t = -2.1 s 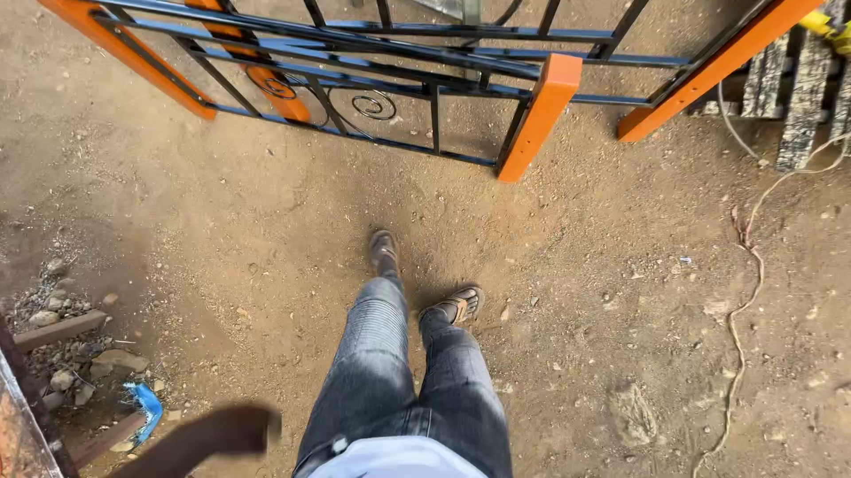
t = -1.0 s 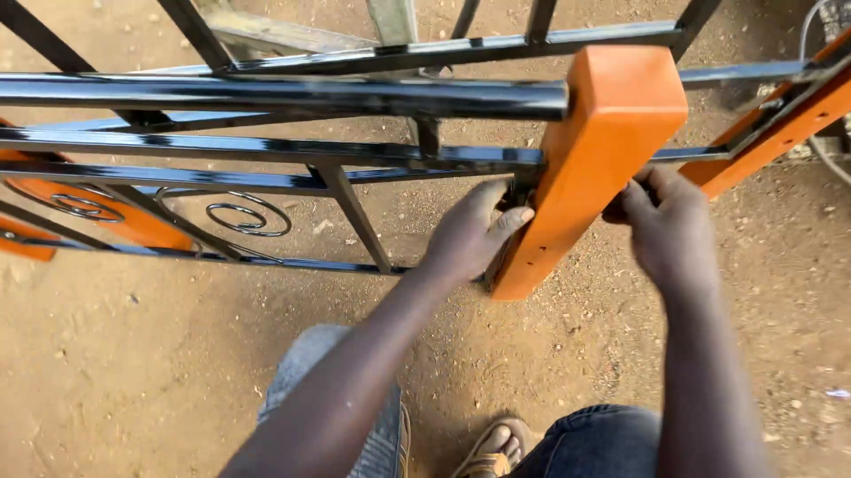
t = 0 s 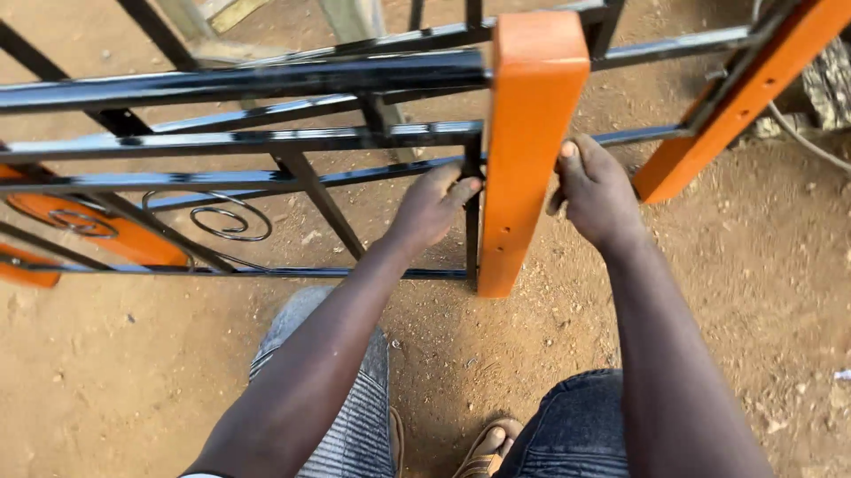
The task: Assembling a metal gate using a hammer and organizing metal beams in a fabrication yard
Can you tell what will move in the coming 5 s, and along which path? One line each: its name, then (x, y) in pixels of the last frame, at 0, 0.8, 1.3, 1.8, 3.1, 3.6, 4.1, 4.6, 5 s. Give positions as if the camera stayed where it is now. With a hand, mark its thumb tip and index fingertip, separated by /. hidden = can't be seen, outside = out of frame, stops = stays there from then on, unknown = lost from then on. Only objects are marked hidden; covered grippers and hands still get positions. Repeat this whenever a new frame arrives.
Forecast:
left hand: (479, 177)/(475, 172) (472, 188)/(461, 168) (488, 199)/(475, 149) (483, 192)/(484, 142) (506, 196)/(488, 153) (509, 195)/(499, 149) (431, 108)/(470, 81) (432, 121)/(482, 95) (432, 125)/(499, 118)
right hand: (566, 149)/(553, 170) (553, 148)/(542, 177) (613, 130)/(582, 144) (537, 71)/(490, 64) (569, 170)/(563, 175) (551, 151)/(559, 187) (560, 154)/(548, 181) stops

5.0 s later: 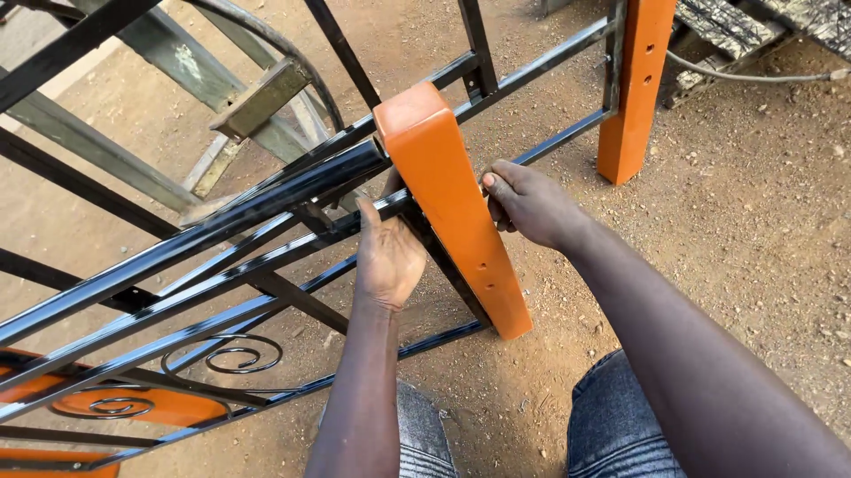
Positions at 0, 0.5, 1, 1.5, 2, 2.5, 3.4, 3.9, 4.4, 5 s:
left hand: (360, 198)/(421, 170) (368, 199)/(425, 180) (377, 209)/(401, 194) (370, 210)/(402, 181) (370, 208)/(389, 206) (371, 209)/(403, 177) (407, 222)/(412, 190) (409, 227)/(425, 213) (415, 234)/(430, 213) (400, 266)/(415, 224)
right hand: (489, 176)/(488, 200) (487, 175)/(489, 196) (405, 112)/(414, 62) (428, 114)/(394, 114) (423, 112)/(395, 107) (477, 141)/(475, 158) (528, 292)/(526, 302) (519, 304)/(530, 320) (522, 309)/(532, 321) (538, 312)/(549, 325)

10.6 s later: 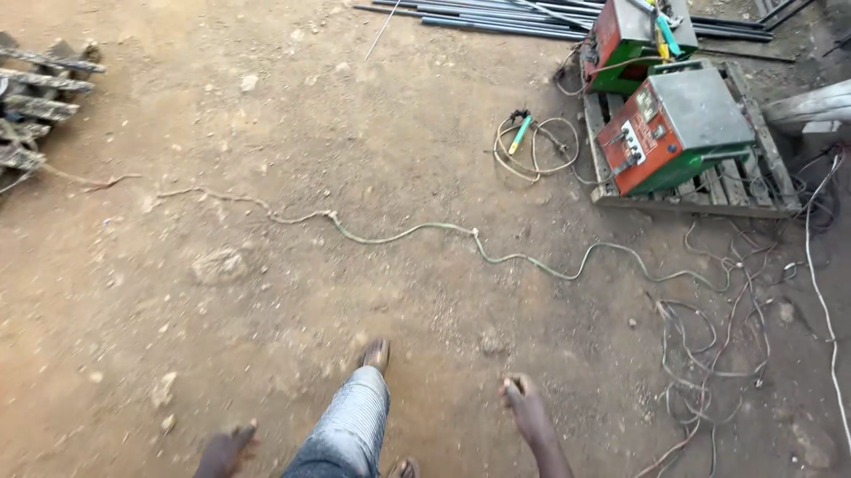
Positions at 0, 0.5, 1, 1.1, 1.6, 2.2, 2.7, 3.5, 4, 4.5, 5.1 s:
steel claw hammer: hidden (644, 16) (644, 16) (644, 16) (644, 16) (654, 18) outside outside outside (291, 73) (43, 201)
left hand: (258, 420)/(261, 432) (332, 195)/(332, 214) (431, 95)/(430, 98) (429, 95)/(434, 99) (529, 4)/(521, 10) outside outside outside outside (337, 35)/(345, 52) (76, 191)/(90, 205)

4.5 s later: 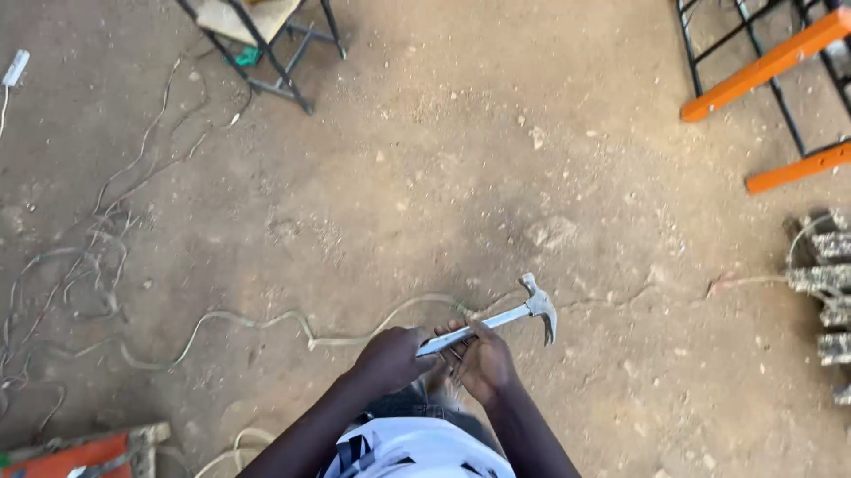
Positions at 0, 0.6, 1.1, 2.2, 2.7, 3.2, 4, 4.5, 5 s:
steel claw hammer: (495, 321) (640, 107) (740, 38) (777, 69) (775, 65) (764, 74) (779, 60) (729, 104) (697, 129)
left hand: (437, 364)/(425, 352) (601, 95)/(589, 99) (724, 13)/(708, 15) (808, 20)/(823, 19) (825, 9)/(829, 14) (824, 13)/(829, 13) (823, 18)/(823, 17) (818, 17)/(820, 15) (815, 20)/(817, 21)
right hand: (470, 324)/(461, 328) (627, 92)/(622, 92) (748, 16)/(748, 16) (798, 53)/(795, 51) (795, 49)/(793, 48) (785, 61)/(779, 60) (792, 48)/(796, 45) (736, 90)/(742, 83) (702, 109)/(702, 105)

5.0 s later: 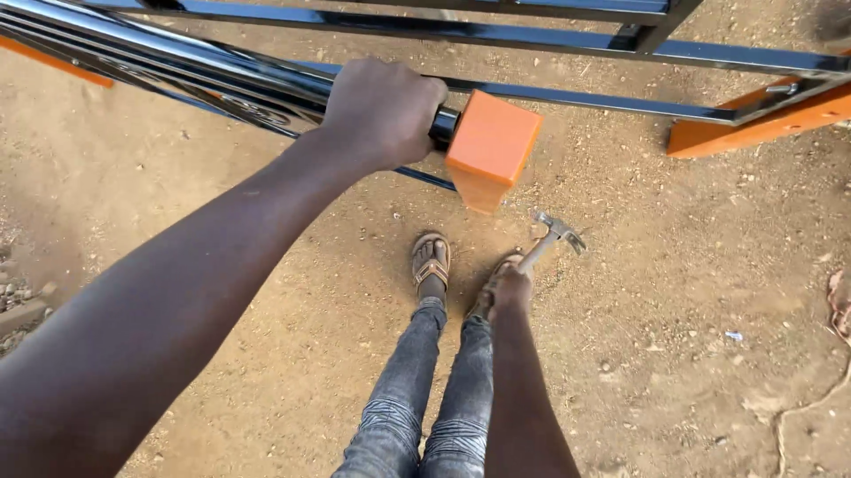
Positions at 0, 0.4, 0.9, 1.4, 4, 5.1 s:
steel claw hammer: (531, 262) (507, 258) (511, 254) (506, 254) outside outside
left hand: (420, 138)/(418, 120) (409, 131)/(408, 129) (408, 132)/(409, 122) (413, 120)/(419, 119) outside outside
right hand: (503, 271)/(496, 272) (501, 272)/(502, 273) (492, 256)/(493, 269) (482, 263)/(484, 275) outside outside

